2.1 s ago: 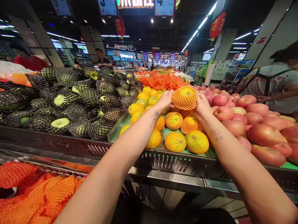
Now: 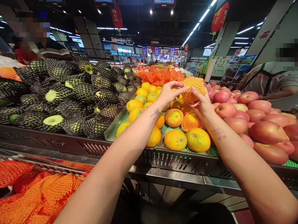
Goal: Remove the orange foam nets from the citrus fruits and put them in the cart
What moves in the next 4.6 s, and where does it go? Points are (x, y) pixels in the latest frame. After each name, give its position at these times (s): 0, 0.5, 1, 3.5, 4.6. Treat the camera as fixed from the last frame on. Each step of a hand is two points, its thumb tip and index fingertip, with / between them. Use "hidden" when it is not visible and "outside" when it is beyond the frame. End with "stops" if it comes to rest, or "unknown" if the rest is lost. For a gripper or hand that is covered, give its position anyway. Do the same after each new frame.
orange in a foam net: (193, 90) (198, 86) (217, 83) hidden (188, 107)
left hand: (191, 88)/(183, 88) (192, 84)/(183, 85) (185, 103)/(191, 100) (180, 96)/(174, 87) (182, 97)/(175, 87)
right hand: (190, 89)/(194, 84) (197, 84)/(199, 80) (208, 81)/(209, 82) unknown

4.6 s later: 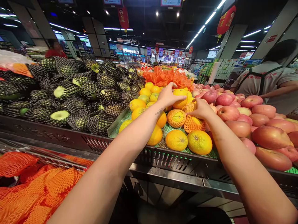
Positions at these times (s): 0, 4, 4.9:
orange in a foam net: (190, 108) (196, 110) (196, 110)
left hand: (185, 98)/(178, 88) (183, 86)/(180, 85) unknown
right hand: (185, 114)/(191, 101) (191, 94)/(193, 86) (191, 85)/(185, 81)

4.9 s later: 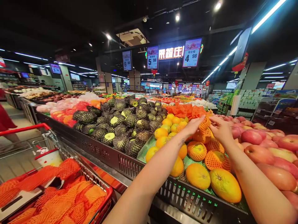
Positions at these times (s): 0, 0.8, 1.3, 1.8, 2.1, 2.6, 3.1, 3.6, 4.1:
yellow-orange citrus fruit: hidden (201, 136) (202, 135) (202, 134) (203, 132) (203, 129) (203, 126) (199, 123) (203, 128)
orange foam net: (205, 125) (202, 132) (202, 126) (204, 129) (204, 129) (204, 127) (203, 126) (200, 123) (203, 128)
right hand: (209, 121)/(203, 118) (207, 124)/(210, 122) (210, 126)/(211, 126) unknown

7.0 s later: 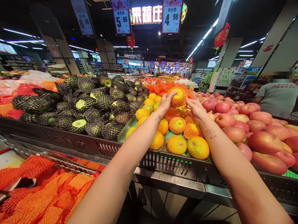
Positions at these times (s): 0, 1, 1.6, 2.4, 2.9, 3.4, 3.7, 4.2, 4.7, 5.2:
yellow-orange citrus fruit: (178, 98) (195, 98) (188, 100) (196, 96) (196, 96) (189, 101) (179, 108) (183, 106) (177, 110) (178, 112)
orange foam net: (179, 100) (197, 98) (191, 102) (198, 97) (197, 96) (189, 101) (178, 109) (182, 106) (177, 111) (178, 113)
left hand: (175, 91)/(172, 95) (169, 109)/(166, 105) (180, 105)/(181, 105) (177, 109)/(180, 107) unknown
right hand: (183, 99)/(186, 103) (197, 93)/(194, 94) (197, 93)/(189, 96) (204, 93)/(199, 93) (204, 92)/(198, 92) (184, 101)/(191, 98) (175, 113)/(182, 103) (178, 107)/(189, 100) (173, 114)/(180, 103) (183, 108)/(186, 101)

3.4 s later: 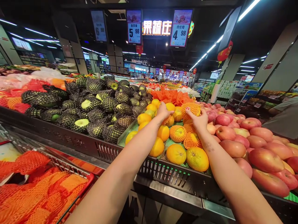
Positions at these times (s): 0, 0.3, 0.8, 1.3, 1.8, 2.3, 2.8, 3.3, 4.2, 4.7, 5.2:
yellow-orange citrus fruit: (191, 111) (180, 117) (184, 115) (177, 118) (178, 120) stops
orange foam net: (191, 111) (179, 117) (183, 115) (177, 119) (178, 121) stops
yellow-orange citrus fruit: hidden (166, 109) (165, 109) (164, 110) (163, 110) (163, 110) (163, 110) (166, 110) (164, 108) (163, 107) (177, 108)
right hand: (186, 110)/(193, 108) (176, 121)/(184, 111) (180, 115)/(191, 109) (174, 122)/(182, 111) (184, 116)/(188, 110) (186, 132)/(192, 120) (188, 131)/(194, 120) (185, 113)/(187, 114) (189, 106)/(186, 107) unknown

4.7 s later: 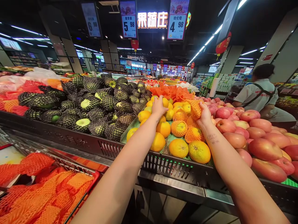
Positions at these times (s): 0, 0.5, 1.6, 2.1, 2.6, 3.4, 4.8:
yellow-orange citrus fruit: (163, 103) (177, 103) (181, 112) (176, 100) (175, 104) (182, 112) (177, 107)
orange foam net: (187, 114) (189, 115) (185, 112) (180, 98) (175, 104) (183, 111) (178, 107)
left hand: (169, 109)/(165, 98) (179, 96)/(179, 99) (184, 103)/(184, 108) (168, 93)/(177, 100) (172, 92)/(177, 97) (183, 101)/(179, 105) (175, 97)/(179, 105)

